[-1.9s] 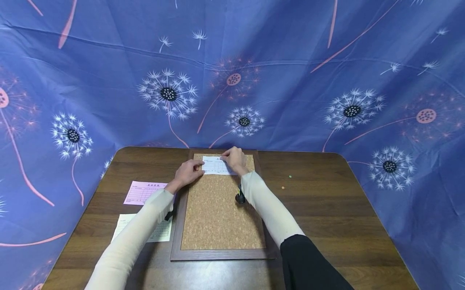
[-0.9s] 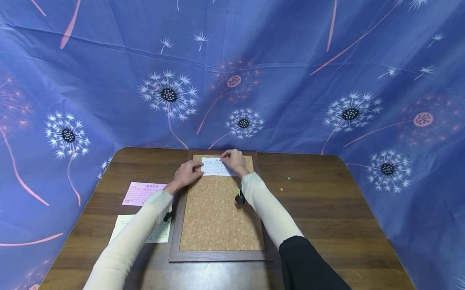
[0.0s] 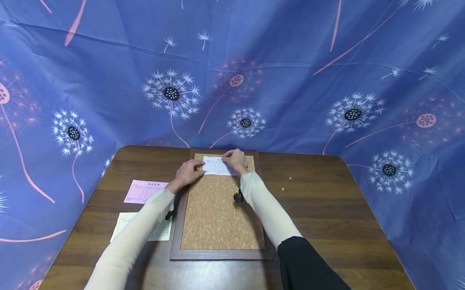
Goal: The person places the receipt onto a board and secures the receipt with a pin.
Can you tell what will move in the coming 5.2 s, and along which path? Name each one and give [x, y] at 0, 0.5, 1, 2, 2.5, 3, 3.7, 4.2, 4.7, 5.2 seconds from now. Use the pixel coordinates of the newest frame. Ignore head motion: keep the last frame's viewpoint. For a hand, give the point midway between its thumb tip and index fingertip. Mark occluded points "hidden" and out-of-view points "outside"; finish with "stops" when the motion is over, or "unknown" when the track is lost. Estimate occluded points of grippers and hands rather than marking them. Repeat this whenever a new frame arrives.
left hand: [208, 168] [208, 169] [208, 172] [187, 186] [145, 188] [130, 190] [137, 191] [137, 190] [135, 191] [131, 184]
right hand: [226, 158] [227, 161] [232, 168] [251, 186] [264, 200] [266, 210] stops

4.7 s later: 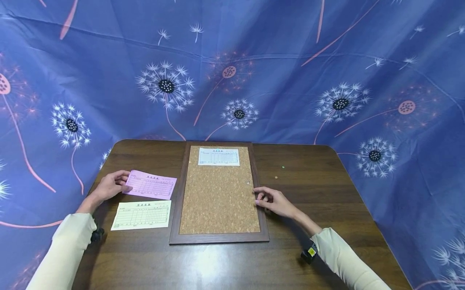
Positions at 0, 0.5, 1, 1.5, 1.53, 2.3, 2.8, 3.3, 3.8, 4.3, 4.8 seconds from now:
pink receipt: [150, 184] [147, 178] [155, 169] [176, 173] [177, 173] [182, 171] [189, 171] [201, 175] [210, 176] [217, 174] [218, 176]
left hand: [133, 183] [129, 176] [133, 168] [156, 169] [157, 169] [162, 169] [169, 171] [182, 175] [193, 177] [200, 176] [201, 176]
right hand: [259, 198] [260, 198] [260, 197] [242, 192] [239, 191] [203, 185] [214, 180] [227, 179] [237, 179] [242, 177] [242, 178]

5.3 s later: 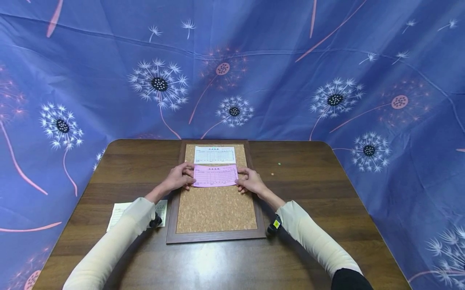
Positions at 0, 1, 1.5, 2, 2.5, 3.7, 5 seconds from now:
right hand: [240, 178] [242, 183] [257, 184] [276, 178] [278, 176] [275, 178] [275, 178]

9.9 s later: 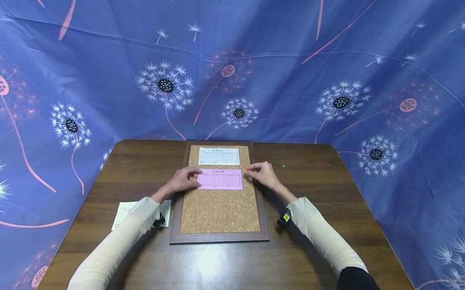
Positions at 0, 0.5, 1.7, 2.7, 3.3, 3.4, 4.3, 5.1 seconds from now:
orange push pin: [246, 171] [235, 170] [216, 169] stops
right hand: [249, 171] [238, 170] [219, 170] stops

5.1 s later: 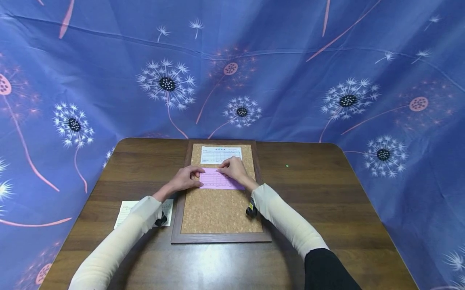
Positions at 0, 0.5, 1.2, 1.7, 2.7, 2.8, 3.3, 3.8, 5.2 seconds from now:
right hand: [221, 169] [221, 169] [222, 169] [222, 169] [222, 170] [222, 170] [222, 169] [222, 169] [229, 181]

